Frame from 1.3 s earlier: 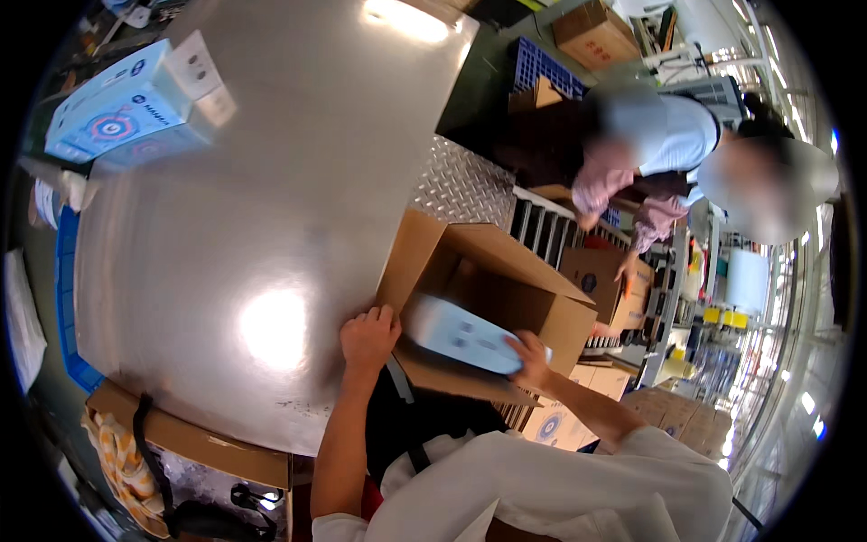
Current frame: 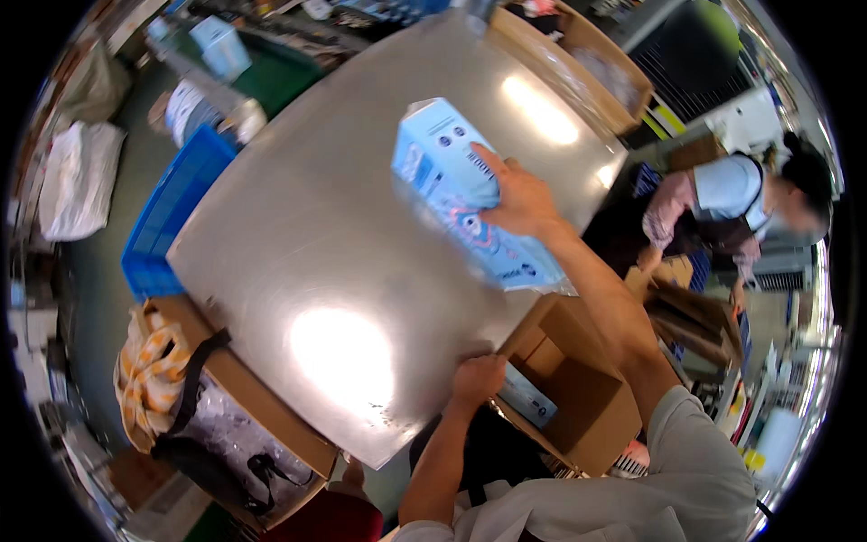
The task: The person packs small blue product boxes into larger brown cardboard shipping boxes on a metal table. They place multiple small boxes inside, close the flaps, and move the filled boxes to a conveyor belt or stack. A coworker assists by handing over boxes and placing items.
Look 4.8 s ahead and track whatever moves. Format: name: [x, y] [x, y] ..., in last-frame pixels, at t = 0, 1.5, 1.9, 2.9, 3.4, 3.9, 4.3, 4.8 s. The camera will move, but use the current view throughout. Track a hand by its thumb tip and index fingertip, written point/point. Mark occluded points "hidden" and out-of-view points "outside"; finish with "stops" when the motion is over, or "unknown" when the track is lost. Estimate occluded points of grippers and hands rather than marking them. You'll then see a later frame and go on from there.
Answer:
light blue product pack: [467, 201] [541, 369] [541, 369] [541, 369] [541, 369] [541, 369] [541, 369] hidden
light blue product pack: [219, 47] [483, 243] [578, 356] [564, 349] stops
light blue product pack: hidden [373, 130] [373, 130] [373, 130] [373, 130] [414, 188] [318, 334] [338, 331]
light blue product pack: hidden hidden hidden [323, 27] [323, 27] [323, 27] [318, 96] [409, 290]
left hand: [501, 366]/[498, 365] [503, 370]/[499, 368] [486, 370]/[479, 378] [223, 454]/[214, 455] [521, 323]/[497, 279] [449, 274]/[432, 248] [382, 413]/[319, 383] [374, 346]/[344, 327]
right hand: [490, 224]/[487, 153] [503, 295]/[489, 224] [570, 391]/[578, 360] [548, 389]/[540, 378] [564, 378]/[570, 360] [483, 234]/[487, 209] [376, 189]/[370, 126] [403, 301]/[393, 250]

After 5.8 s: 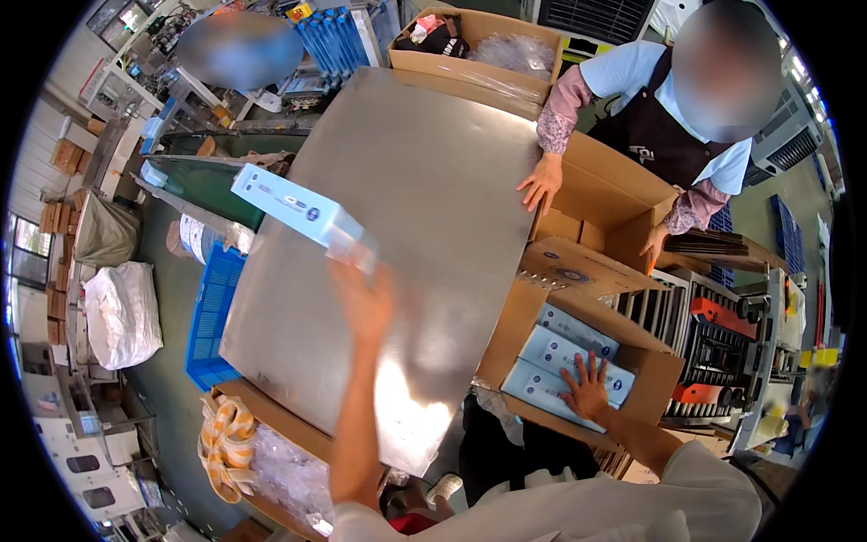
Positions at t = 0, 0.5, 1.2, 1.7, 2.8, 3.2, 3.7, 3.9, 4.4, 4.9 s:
brown cardboard shipping box: [576, 359] [576, 359] [576, 359] [576, 359] [685, 334] [688, 340] [707, 343] [737, 344] [750, 368] [750, 368]
brown cardboard shipping box: hidden hidden hidden [660, 473] [660, 473] [660, 473] [660, 473] [660, 473] [654, 479] [676, 497]
light blue product pack: [295, 210] [406, 244] [583, 363] [598, 342] [655, 312] hidden hidden hidden hidden hidden
left hand: [394, 266]/[372, 246] [476, 335]/[466, 311] [553, 394]/[562, 365] [551, 369]/[562, 343] [603, 351]/[591, 322] [596, 344]/[568, 317] [617, 344]/[595, 333] [658, 325]/[639, 311] [663, 322]/[650, 321] [608, 429]/[634, 406]
right hand: [563, 395]/[565, 370] [477, 300]/[463, 252] [607, 390]/[608, 359] [599, 390]/[606, 366] [661, 353]/[664, 328] [653, 352]/[663, 326] [669, 361]/[672, 337] [694, 357]/[701, 337] [621, 438]/[641, 424] [626, 489]/[643, 468]

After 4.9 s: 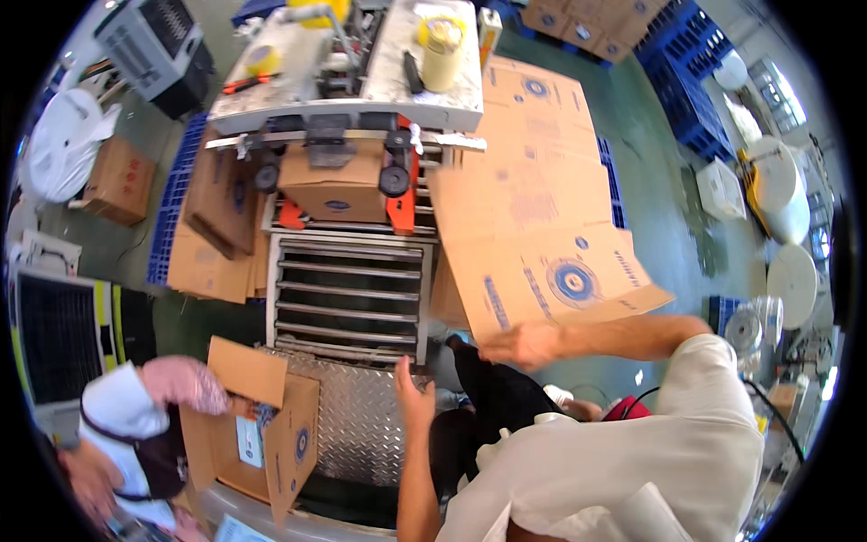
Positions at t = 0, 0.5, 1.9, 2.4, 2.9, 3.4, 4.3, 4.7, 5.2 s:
brown cardboard shipping box: [542, 257] outside [362, 486] [360, 465] [368, 455] [363, 456] [371, 473] [357, 484] [363, 491]
left hand: [435, 384]/[404, 357] outside [371, 520]/[364, 498] [384, 487]/[372, 501] [402, 517]/[400, 500] [388, 506]/[374, 521] [377, 511]/[366, 517] [373, 494]/[364, 498] [369, 494]/[362, 493]
right hand: [514, 362]/[482, 354] outside/[187, 533] [422, 446]/[371, 429] [350, 392]/[325, 379] [357, 344]/[331, 330] [348, 391]/[320, 393] [358, 396]/[332, 389] outside outside

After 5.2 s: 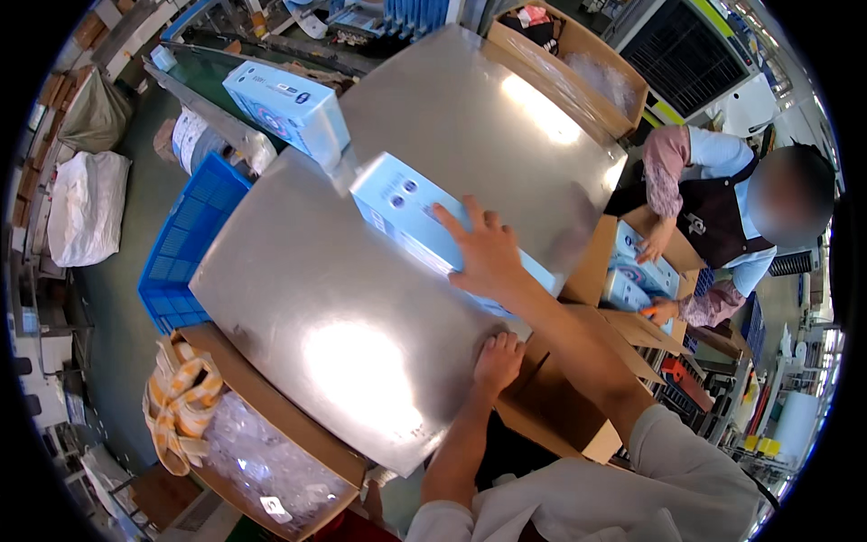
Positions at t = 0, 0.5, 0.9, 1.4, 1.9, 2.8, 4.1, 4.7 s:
brown cardboard shipping box: [569, 386] [577, 387] [560, 387] [573, 402] [568, 393] [582, 384] [590, 386] [590, 386]
light blue product pack: [440, 230] [545, 388] [534, 398] stops
light blue product pack: [287, 111] [287, 111] [287, 111] [547, 335] [547, 373] stops
light blue product pack: [164, 58] [164, 58] [164, 58] [164, 58] [164, 58] [575, 362] [565, 349] [565, 349]
left hand: [514, 355]/[515, 346] [508, 349]/[505, 341] [509, 354]/[507, 349] [512, 356]/[509, 346] [507, 355]/[503, 348] [501, 356]/[502, 345] [243, 462]/[249, 454] [458, 392]/[450, 379]
right hand: [461, 263]/[438, 204] [561, 418]/[569, 384] [482, 277]/[476, 245] [586, 378]/[616, 333] [546, 377]/[532, 370] [577, 403]/[582, 375] [559, 401]/[551, 392] [544, 377]/[537, 362]

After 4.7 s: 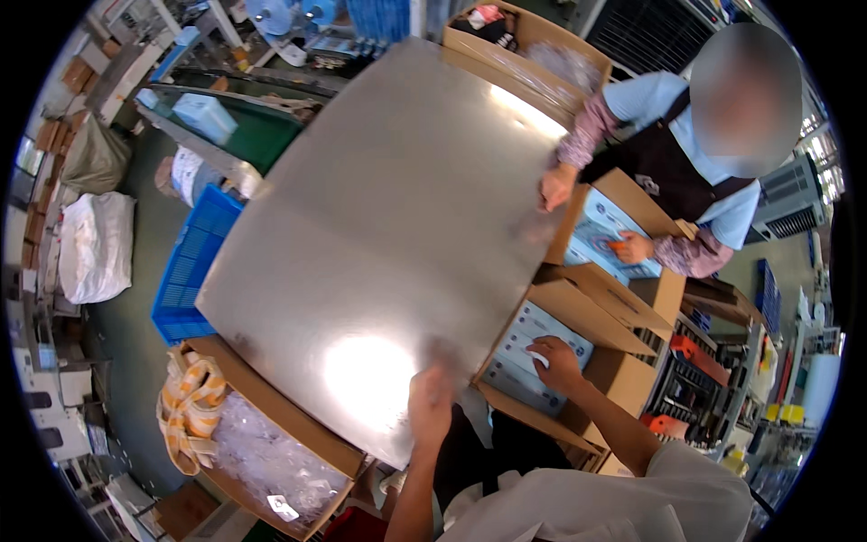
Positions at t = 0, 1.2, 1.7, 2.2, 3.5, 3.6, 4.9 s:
brown cardboard shipping box: [562, 363] [562, 363] [567, 381] [563, 373] [571, 380] [567, 372] [559, 383]
light blue product pack: [206, 118] [489, 367] [534, 403] [549, 406] stops
light blue product pack: [146, 98] [146, 98] [146, 98] [269, 148] [566, 374] stops
light blue product pack: hidden hidden hidden [215, 128] [215, 128] [215, 128] [573, 347]
left hand: [443, 380]/[435, 368] [464, 345]/[459, 316] [501, 378]/[504, 357] [516, 377]/[515, 362] [519, 381]/[518, 365] [520, 377]/[520, 362] [509, 394]/[528, 356]
right hand: [535, 362]/[526, 348] [530, 392]/[558, 335] [546, 422]/[541, 391] [319, 186]/[305, 138] [493, 308]/[484, 304] [452, 277]/[443, 270] [585, 380]/[584, 349]

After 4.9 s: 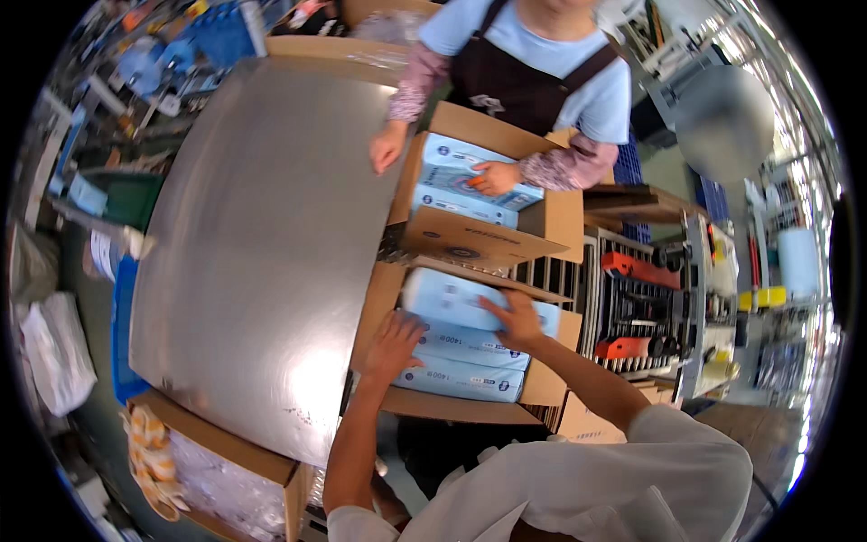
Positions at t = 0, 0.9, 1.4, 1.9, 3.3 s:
brown cardboard shipping box: [467, 341] [514, 319] [533, 301] [551, 316] [635, 305]
light blue product pack: [474, 301] [489, 285] [489, 285] hidden hidden
left hand: [418, 367]/[421, 323] [423, 318]/[422, 309] [478, 313]/[476, 282] [471, 293]/[450, 279] [562, 323]/[556, 326]
right hand: [499, 331]/[481, 299] [556, 371]/[561, 340] [549, 314]/[554, 280] [538, 337]/[545, 307] [534, 432]/[535, 425]

